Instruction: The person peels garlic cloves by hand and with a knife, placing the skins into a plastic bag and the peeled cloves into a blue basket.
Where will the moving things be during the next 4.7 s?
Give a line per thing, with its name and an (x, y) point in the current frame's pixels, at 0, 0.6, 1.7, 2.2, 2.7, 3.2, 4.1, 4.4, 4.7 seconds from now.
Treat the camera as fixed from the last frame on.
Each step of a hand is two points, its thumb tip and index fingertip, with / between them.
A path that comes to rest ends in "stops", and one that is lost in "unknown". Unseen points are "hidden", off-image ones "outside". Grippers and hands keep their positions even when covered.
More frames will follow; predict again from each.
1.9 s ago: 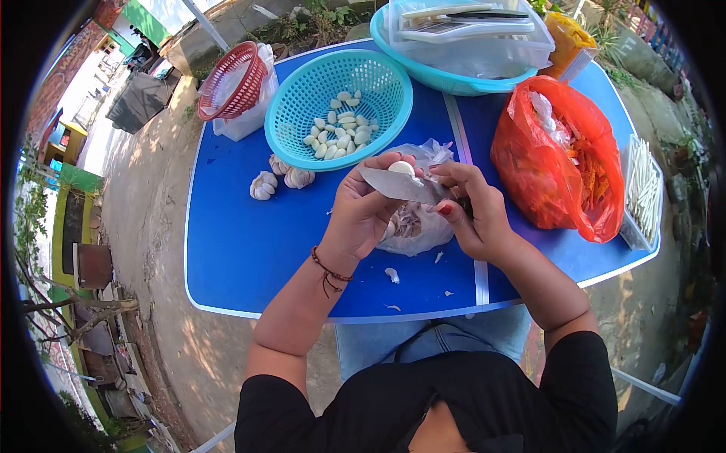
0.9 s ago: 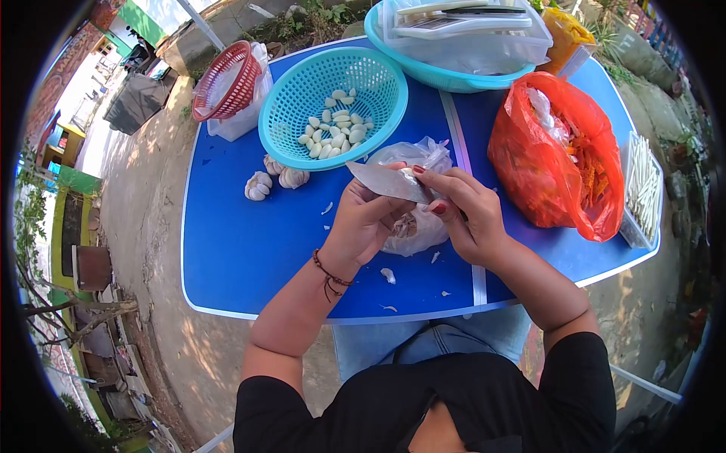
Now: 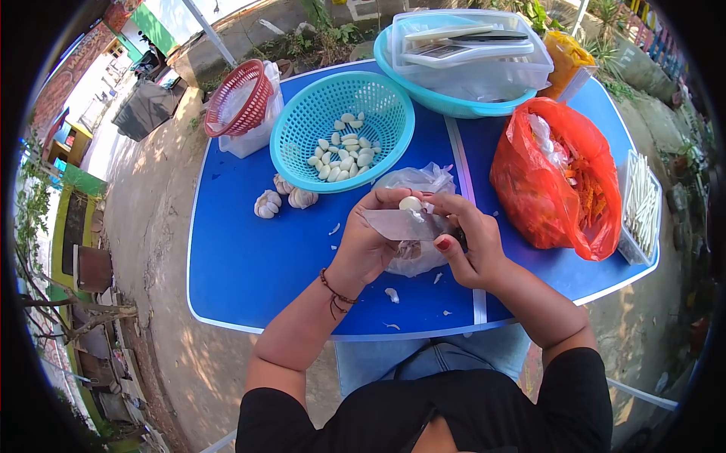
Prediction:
kitchen knife with dark handle: (417, 226) (409, 226) (415, 212) (442, 179) (415, 215) (407, 226) (445, 165) (429, 194) (420, 213)
left hand: (403, 219)/(403, 191) (400, 216)/(403, 194) (404, 220)/(407, 190) (405, 214)/(408, 188) (393, 209)/(399, 181) (393, 205)/(406, 186) (405, 216)/(416, 194) (400, 210)/(400, 183) (407, 216)/(402, 185)
right hand: (432, 239)/(432, 198) (426, 244)/(426, 202) (435, 229)/(431, 201) (456, 201)/(448, 181) (433, 233)/(442, 198) (427, 239)/(428, 201) (462, 193)/(453, 174) (448, 213)/(445, 193) (438, 230)/(439, 196)

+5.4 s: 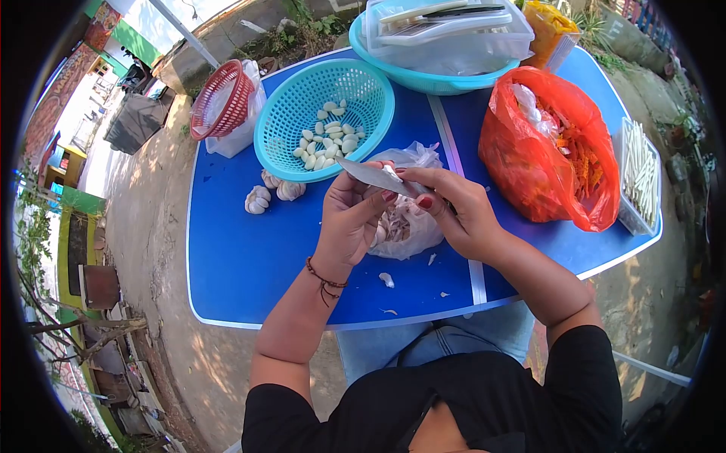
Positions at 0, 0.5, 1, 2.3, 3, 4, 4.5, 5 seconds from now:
kitchen knife with dark handle: (394, 183) (406, 166) (396, 175) (395, 175) (392, 176) (394, 177) (397, 174) (412, 156)
left hand: (383, 194)/(378, 163) (377, 184)/(378, 159) (380, 186)/(382, 164) (371, 183)/(373, 158) (371, 183)/(376, 160) (374, 182)/(374, 157) (379, 180)/(381, 159) (392, 190)/(383, 162)
right hand: (427, 201)/(407, 171) (428, 187)/(420, 167) (427, 197)/(410, 165) (427, 196)/(412, 163) (427, 201)/(410, 174) (422, 199)/(410, 166) (425, 195)/(426, 168) (429, 186)/(427, 165)

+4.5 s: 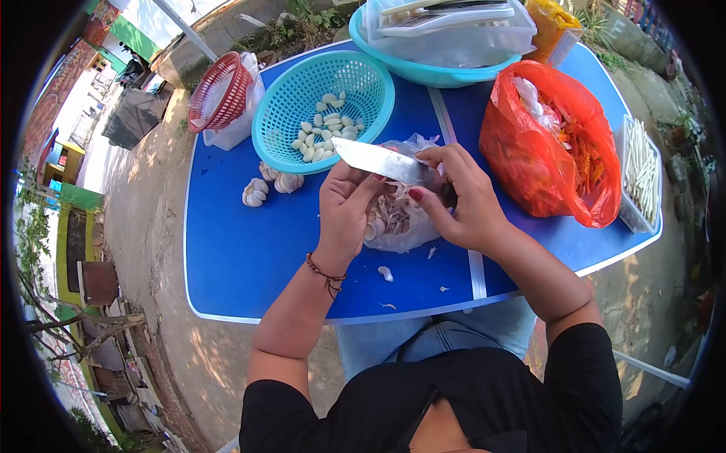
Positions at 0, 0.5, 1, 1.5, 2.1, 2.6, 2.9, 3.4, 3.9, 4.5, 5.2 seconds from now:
kitchen knife with dark handle: (397, 165) (412, 148) (361, 152) (337, 135) (398, 166) (400, 167) (413, 159) (401, 177) (395, 207) (413, 196) (418, 177)
partial garlic bulb: (373, 228) (373, 228) (373, 228) (373, 228) (373, 228) (373, 228) (377, 223) (382, 219) (396, 191) (400, 177) (411, 192)
left hand: (378, 172)/(381, 151) (392, 183)/(383, 153) (362, 169)/(361, 157) (328, 153)/(327, 141) (370, 187)/(377, 173) (374, 206)/(382, 184) (365, 225)/(376, 211) (374, 222)/(386, 205) (388, 186)/(388, 174) (393, 183)/(390, 153) (431, 219)/(416, 169)
right hand: (426, 187)/(426, 160) (430, 179)/(428, 157) (394, 170)/(384, 151) (371, 161)/(373, 139) (427, 184)/(431, 169) (428, 205)/(429, 170) (437, 190)/(436, 165) (432, 194)/(429, 176) (420, 218)/(412, 186) (424, 205)/(421, 171) (430, 199)/(426, 166)

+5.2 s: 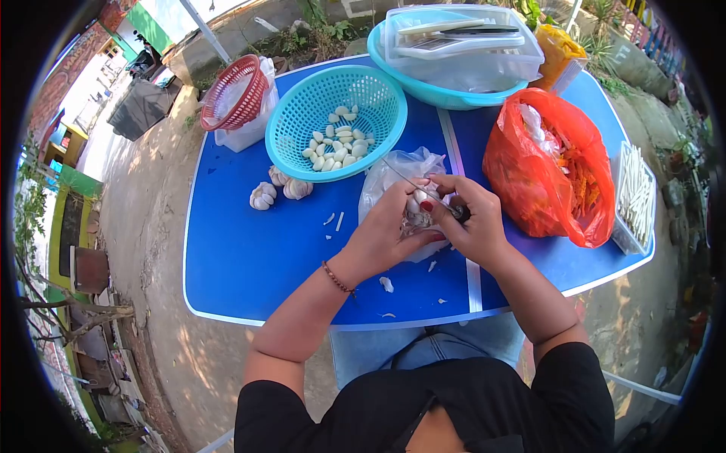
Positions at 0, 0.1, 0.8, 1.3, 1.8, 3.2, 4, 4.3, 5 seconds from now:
kitchen knife with dark handle: (427, 193) (419, 200) (450, 179) (457, 164) (423, 187) (398, 208) (399, 204) (399, 201) (429, 166)
partial garlic bulb: (419, 206) (419, 210) (414, 212) (410, 211) (404, 221) (410, 233) stops
white garlic clove: hidden hidden hidden (429, 202) (429, 198) (405, 188) (402, 190) (405, 188) (419, 206)
left hand: (436, 233)/(425, 185) (439, 232)/(426, 188) (421, 230)/(411, 198) (416, 229)/(411, 193) (416, 216)/(422, 189) (396, 191)/(404, 182) (401, 202)/(393, 184) (405, 202)/(403, 187) (407, 207)/(418, 194)
right hand: (436, 214)/(434, 182) (435, 216)/(431, 188) (432, 215)/(429, 205) (436, 202)/(428, 193) (428, 206)/(435, 192) (425, 225)/(418, 194) (428, 221)/(421, 192) (429, 219)/(422, 192) (451, 189)/(438, 178)

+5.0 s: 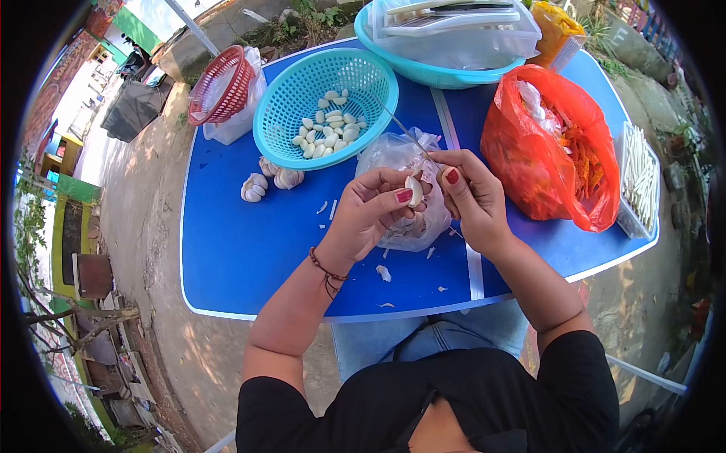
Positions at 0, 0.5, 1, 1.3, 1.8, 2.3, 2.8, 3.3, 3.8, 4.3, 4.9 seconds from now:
kitchen knife with dark handle: (422, 147) (409, 167) (396, 193) (395, 192) (400, 189) (394, 185) (414, 155) (401, 177) (429, 140) (397, 190) (402, 171)
white garlic clove: (413, 190) (400, 177) (401, 174) (398, 174) (398, 173) (397, 173) (408, 188) (404, 189) (410, 190) (399, 174) (396, 181)
left hand: (400, 192)/(411, 178) (390, 182)/(395, 157) (394, 194)/(394, 161) (395, 193)/(394, 161) (393, 192)/(394, 161) (393, 189)/(393, 163) (402, 200)/(406, 173) (399, 193)/(401, 166) (403, 199)/(409, 174) (395, 192)/(391, 161) (399, 192)/(393, 161)
right hand: (446, 172)/(432, 160) (430, 187)/(438, 165) (422, 209)/(425, 171) (425, 208)/(420, 174) (427, 203)/(417, 173) (428, 205)/(417, 178) (444, 178)/(434, 158) (434, 192)/(423, 167) (450, 167)/(442, 153) (426, 202)/(423, 168) (433, 193)/(420, 166)

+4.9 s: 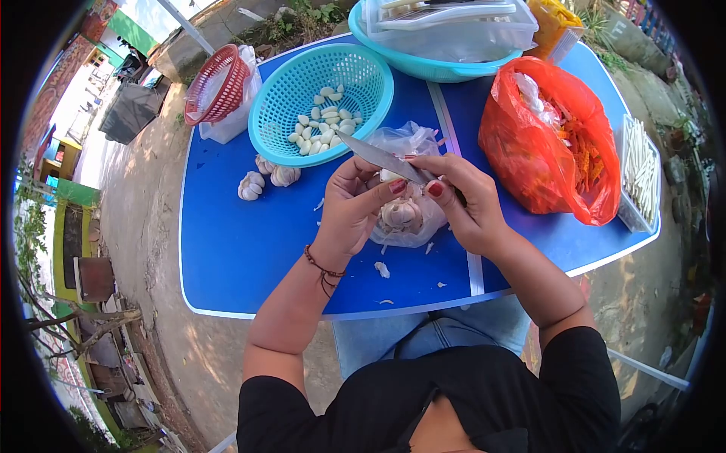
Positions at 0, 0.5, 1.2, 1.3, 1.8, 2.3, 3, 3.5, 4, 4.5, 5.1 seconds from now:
kitchen knife with dark handle: (397, 165) (433, 119) (392, 189) (388, 185) (395, 171) (395, 169) (403, 159) (400, 167) (419, 146) (389, 186) (399, 159)
left hand: (395, 187)/(389, 155) (399, 196)/(401, 162) (393, 194)/(386, 165) (393, 192)/(387, 165) (395, 186)/(391, 160) (395, 183)/(389, 166) (391, 179)/(392, 156) (390, 179)/(394, 167) (393, 183)/(396, 158) (382, 180)/(392, 151) (391, 187)/(400, 161)
right hand: (430, 187)/(416, 160) (457, 153)/(443, 137) (417, 203)/(410, 163) (418, 203)/(409, 167) (424, 192)/(412, 170) (424, 189)/(410, 169) (430, 181)/(414, 167) (430, 187)/(415, 168) (442, 170)/(432, 156) (417, 203)/(416, 167) (432, 183)/(422, 159)

